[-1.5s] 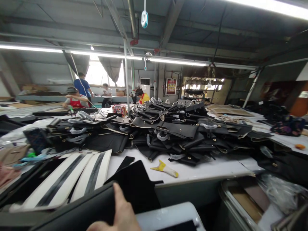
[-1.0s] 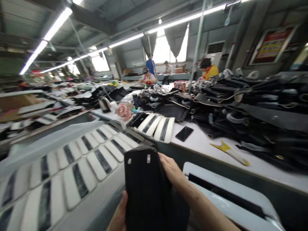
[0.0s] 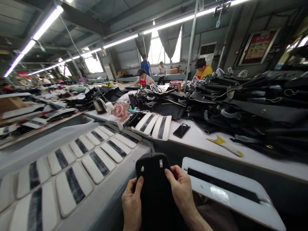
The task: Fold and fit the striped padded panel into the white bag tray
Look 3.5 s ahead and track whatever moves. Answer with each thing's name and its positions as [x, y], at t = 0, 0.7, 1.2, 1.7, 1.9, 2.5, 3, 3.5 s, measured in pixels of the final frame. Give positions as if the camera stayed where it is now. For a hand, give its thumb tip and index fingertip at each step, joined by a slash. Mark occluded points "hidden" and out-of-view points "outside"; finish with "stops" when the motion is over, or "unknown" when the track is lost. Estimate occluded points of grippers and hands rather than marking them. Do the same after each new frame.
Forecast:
black bag with metal feet: [154, 189] [162, 185] [157, 193] [157, 195] [157, 197] [150, 212] [164, 223] [156, 213]
left hand: [143, 179]/[142, 177] [152, 158]/[152, 153] [168, 166]/[176, 171] [170, 168]/[174, 173] [173, 173]/[173, 174] [139, 178]/[133, 184] [150, 225]/[153, 195] [147, 192]/[145, 199]
right hand: [166, 167]/[168, 175] [175, 173]/[176, 182] [170, 175]/[172, 184] [170, 173]/[170, 181] [170, 174]/[169, 181] [185, 226]/[180, 209] [179, 200]/[175, 202] [177, 192]/[173, 190]

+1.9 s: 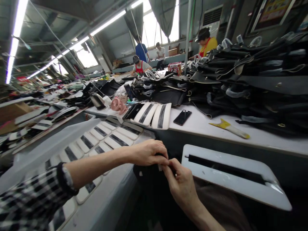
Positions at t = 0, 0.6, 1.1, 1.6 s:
black bag with metal feet: [152, 189] [150, 200] [165, 207] [156, 200]
left hand: [167, 164]/[168, 165] [135, 170]/[131, 177] [151, 210]/[152, 184] [146, 182]/[145, 188]
right hand: [165, 166]/[165, 172] [184, 209]/[180, 194] [178, 186]/[175, 188] [175, 181]/[173, 178]

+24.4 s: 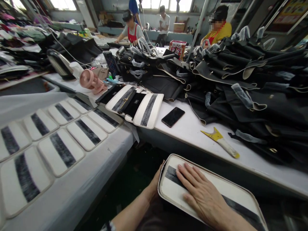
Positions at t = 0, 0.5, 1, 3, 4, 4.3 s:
white slotted bag tray: hidden hidden [213, 200] hidden [216, 204] [220, 206]
white padded panel with dark stripe: [212, 196] [214, 197] [214, 200] [219, 202] [219, 202] [221, 204]
right hand: [185, 192]/[178, 171] [174, 185]/[171, 166] [174, 186]/[171, 166] [172, 187]/[168, 173] [174, 186]/[172, 165] [174, 187]/[172, 166]

